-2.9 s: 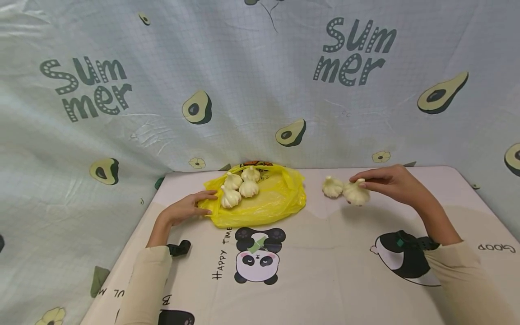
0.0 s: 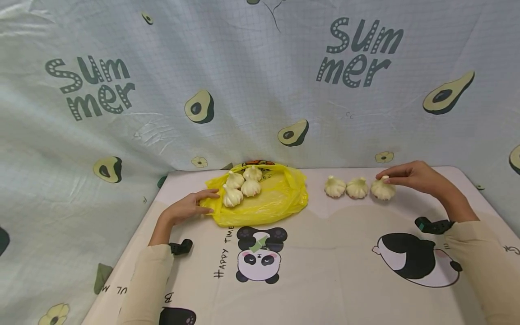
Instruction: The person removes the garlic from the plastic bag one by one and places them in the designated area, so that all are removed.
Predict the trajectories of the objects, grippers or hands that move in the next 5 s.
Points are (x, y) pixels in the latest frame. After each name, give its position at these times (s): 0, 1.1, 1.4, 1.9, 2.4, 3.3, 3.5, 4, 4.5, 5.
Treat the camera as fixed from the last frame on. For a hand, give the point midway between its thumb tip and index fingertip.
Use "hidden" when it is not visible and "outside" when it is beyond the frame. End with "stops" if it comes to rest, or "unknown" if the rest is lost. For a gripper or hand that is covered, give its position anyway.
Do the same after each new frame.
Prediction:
right hand: (379, 179) (373, 178) (372, 170) (352, 170) (322, 178) (274, 168) (265, 167) (252, 167) (248, 169) (251, 171)

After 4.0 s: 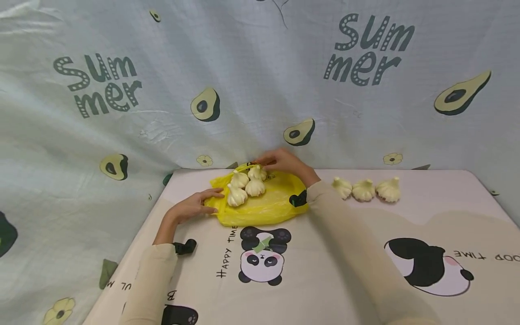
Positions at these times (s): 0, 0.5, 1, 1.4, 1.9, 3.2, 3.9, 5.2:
white garlic bulb: (258, 173) (257, 174) (262, 176) (270, 176) (288, 182) (320, 192) (328, 199) (342, 206)
right hand: (257, 166) (253, 168) (256, 170) (263, 168) (280, 173) (316, 182) (326, 188) (339, 196)

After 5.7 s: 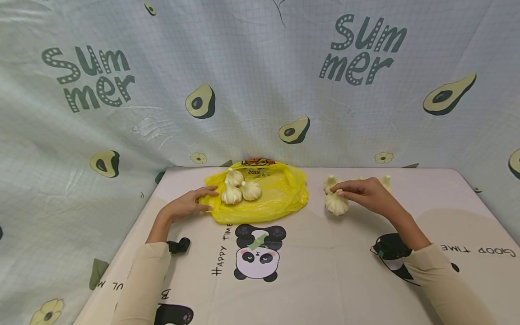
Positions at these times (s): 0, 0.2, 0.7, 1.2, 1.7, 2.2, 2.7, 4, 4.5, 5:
right hand: (333, 193) (334, 193) (333, 193) (332, 194) (332, 193) (331, 193) (332, 188) (279, 181) (256, 180) (245, 181)

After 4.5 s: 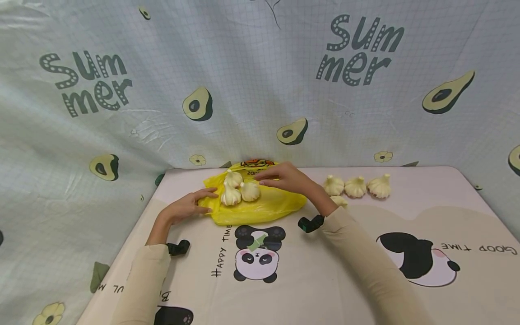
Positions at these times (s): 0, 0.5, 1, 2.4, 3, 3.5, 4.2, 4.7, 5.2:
white garlic bulb: (250, 191) (250, 191) (250, 194) (253, 194) (255, 195) (257, 196) (264, 194) (274, 195) (283, 194)
right hand: (254, 182) (243, 183) (237, 188) (244, 187) (246, 188) (248, 190) (257, 188) (267, 189) (278, 188)

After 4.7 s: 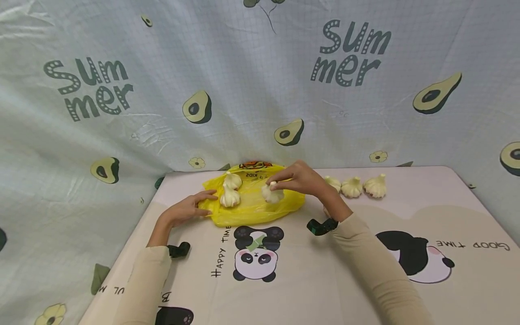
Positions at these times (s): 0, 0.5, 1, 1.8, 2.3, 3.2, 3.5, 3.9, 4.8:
white garlic bulb: (272, 193) (281, 193) (290, 189) (306, 194) (319, 196) (347, 191) (358, 190) (363, 194) (362, 201)
right hand: (266, 187) (276, 186) (286, 183) (302, 186) (314, 187) (345, 180) (356, 180) (362, 183) (361, 191)

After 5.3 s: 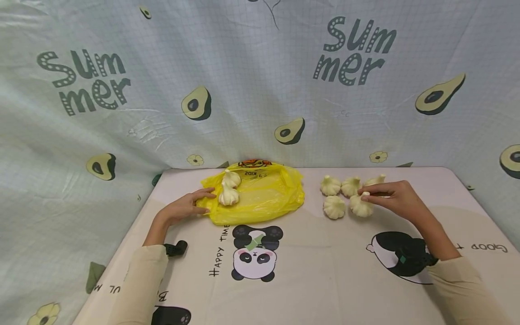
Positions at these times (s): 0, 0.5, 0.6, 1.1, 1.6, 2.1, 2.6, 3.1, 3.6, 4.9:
right hand: (359, 196) (356, 198) (356, 198) (356, 199) (355, 197) (357, 198) (355, 197) (344, 189) (304, 188) (244, 179)

